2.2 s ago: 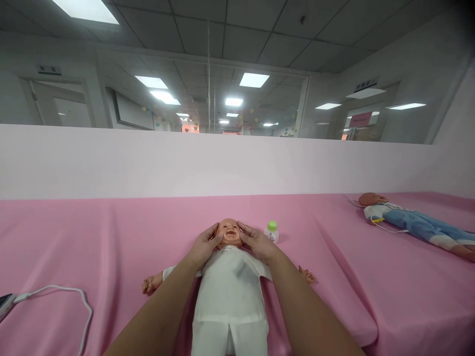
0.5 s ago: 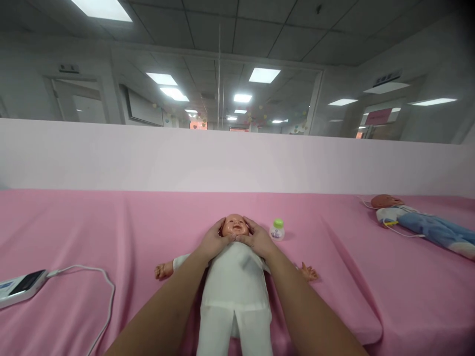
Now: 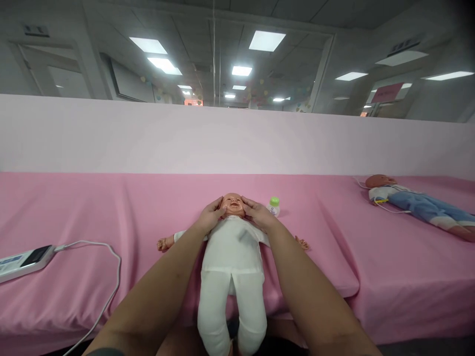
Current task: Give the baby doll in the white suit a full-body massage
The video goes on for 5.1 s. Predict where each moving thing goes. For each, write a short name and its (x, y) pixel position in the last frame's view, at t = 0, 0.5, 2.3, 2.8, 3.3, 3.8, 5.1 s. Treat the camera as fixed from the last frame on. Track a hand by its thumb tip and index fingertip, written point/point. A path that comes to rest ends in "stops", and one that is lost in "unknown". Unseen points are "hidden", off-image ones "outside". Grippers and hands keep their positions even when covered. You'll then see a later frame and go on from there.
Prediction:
left hand: (227, 206)/(225, 198) (234, 213)/(226, 198) (218, 200)/(221, 199) (174, 252)/(168, 235) (167, 248)/(164, 237) (178, 217)/(178, 216) (172, 218)/(163, 210)
right hand: (241, 206)/(238, 198) (233, 216)/(241, 196) (241, 202)/(237, 200) (293, 256)/(288, 237) (292, 251)/(294, 235) (276, 217)/(278, 221) (286, 222)/(289, 220)

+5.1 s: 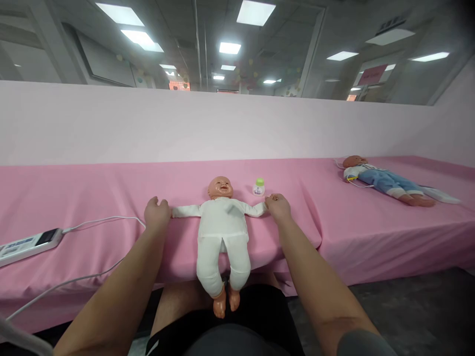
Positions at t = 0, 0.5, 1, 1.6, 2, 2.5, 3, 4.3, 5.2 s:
left hand: (167, 199)/(158, 193) (251, 175)/(253, 181) (250, 175)/(253, 181) (188, 201)/(204, 196) (179, 209)/(202, 204) (190, 214)/(215, 208) (185, 214)/(211, 209) (216, 245)/(216, 223) (231, 234)/(238, 216)
right hand: (268, 197)/(271, 196) (260, 190)/(257, 177) (257, 190)/(256, 179) (189, 262)/(194, 220) (192, 274)/(202, 224) (184, 263)/(198, 218) (171, 288)/(188, 231) (221, 247)/(214, 224) (237, 208)/(235, 201)

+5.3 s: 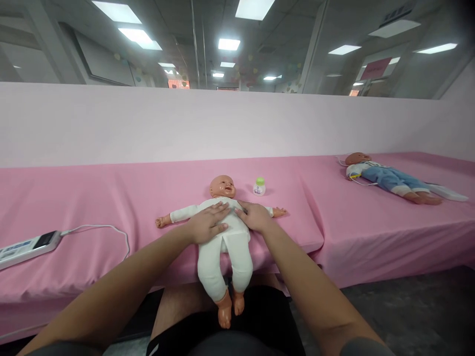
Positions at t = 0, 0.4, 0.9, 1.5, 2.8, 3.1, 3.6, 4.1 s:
left hand: (229, 227)/(234, 210) (213, 212)/(213, 200) (211, 212)/(212, 202) (211, 215)/(209, 202) (212, 209)/(210, 201) (212, 210)/(211, 201) (210, 211)/(209, 201) (233, 232)/(241, 217)
right hand: (236, 209)/(235, 202) (236, 210)/(236, 202) (216, 246)/(210, 228) (235, 207)/(236, 202) (229, 233)/(223, 216) (217, 234)/(215, 214) (244, 211)/(244, 204) (243, 210)/(244, 204)

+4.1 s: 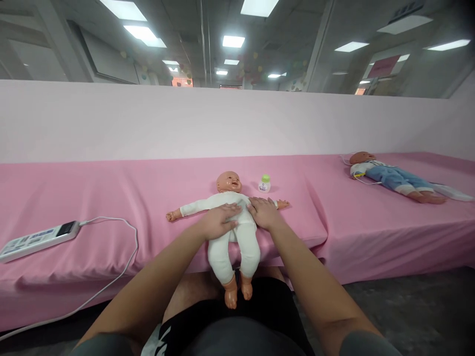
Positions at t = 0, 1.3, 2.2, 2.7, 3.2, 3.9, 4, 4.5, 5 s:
left hand: (240, 224)/(247, 211) (218, 201)/(219, 195) (184, 202)/(177, 204) (177, 204)/(175, 198) unknown
right hand: (248, 205)/(249, 200) (243, 203)/(244, 197) (273, 197)/(276, 192) (277, 194)/(279, 197) (275, 194)/(276, 200) (273, 195)/(275, 200) (274, 195)/(275, 199) (273, 200)/(276, 199) (274, 196)/(274, 198)

